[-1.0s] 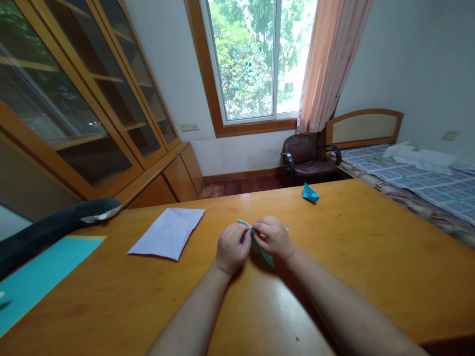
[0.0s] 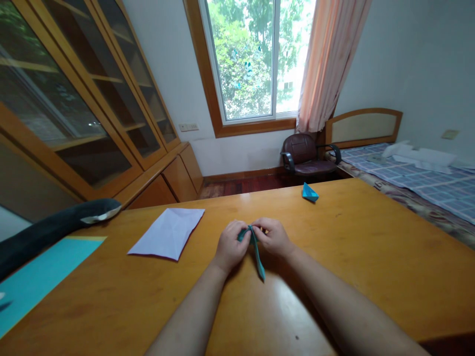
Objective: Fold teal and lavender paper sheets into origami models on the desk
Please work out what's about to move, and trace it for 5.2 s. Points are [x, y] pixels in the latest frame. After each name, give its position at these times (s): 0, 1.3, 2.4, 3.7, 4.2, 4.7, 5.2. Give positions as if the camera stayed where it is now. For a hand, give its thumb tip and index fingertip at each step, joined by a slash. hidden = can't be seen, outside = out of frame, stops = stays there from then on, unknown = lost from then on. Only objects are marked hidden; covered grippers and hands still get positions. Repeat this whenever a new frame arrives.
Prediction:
teal paper folded into a triangle: [256, 248] [251, 241] [253, 241] [252, 239] [253, 238] [257, 239] [251, 227]
left hand: [250, 232]/[250, 232] [245, 232]/[245, 235] [254, 244]/[249, 227] [258, 252]/[248, 225] [258, 252]/[247, 225] [257, 249]/[260, 233] [255, 240]/[253, 227]
right hand: [253, 229]/[249, 231] [253, 237]/[248, 233] [257, 241]/[247, 231] [256, 236]/[250, 225] [261, 247]/[252, 242] [264, 248]/[252, 243] [259, 238]/[249, 226]

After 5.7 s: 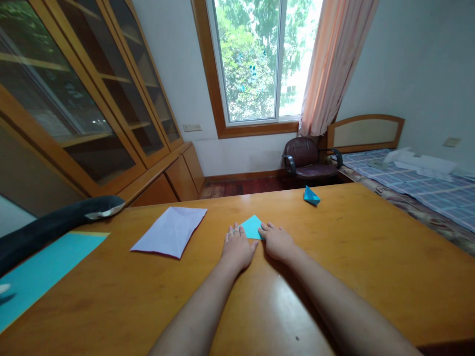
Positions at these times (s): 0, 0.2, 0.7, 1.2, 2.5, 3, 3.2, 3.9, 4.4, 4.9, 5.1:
teal paper folded into a triangle: [253, 228] [254, 229] [253, 229] [246, 233] stops
left hand: [256, 241]/[241, 227] [256, 243]/[236, 228] [254, 243]/[232, 226] [267, 253]/[254, 230] [248, 245]/[244, 237] [249, 245]/[247, 242] [249, 244]/[247, 244] [232, 234]/[238, 230] [229, 229]/[231, 223] [230, 236]/[234, 228] [230, 237]/[236, 225]
right hand: [264, 241]/[257, 232] [267, 241]/[262, 237] [273, 239]/[270, 238] [269, 243]/[265, 235] [261, 237]/[261, 235] [255, 245]/[258, 239] [255, 245]/[257, 241] [259, 238]/[259, 241] [259, 234]/[260, 238] [263, 236]/[261, 236] [263, 238]/[261, 237]

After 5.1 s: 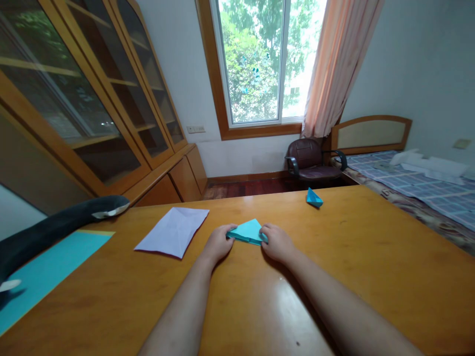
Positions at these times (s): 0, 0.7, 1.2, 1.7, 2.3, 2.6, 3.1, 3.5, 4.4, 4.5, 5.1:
teal paper folded into a triangle: [249, 233] [254, 245] [256, 249] [257, 249] [262, 254] [262, 258] [264, 266] [264, 265] [264, 265] [264, 265] [262, 269]
left hand: [232, 238]/[237, 227] [241, 247]/[241, 240] [242, 250]/[245, 237] [240, 247]/[244, 241] [245, 244]/[245, 245] [247, 241]/[244, 245] [251, 242]/[247, 247] [248, 240]/[245, 245] stops
right hand: [265, 240]/[262, 239] [264, 253]/[259, 243] [265, 256]/[260, 248] [268, 254]/[259, 246] [271, 249]/[269, 252] [271, 251]/[269, 251] [261, 263]/[256, 254] [263, 256]/[265, 258] [268, 254]/[271, 252] stops

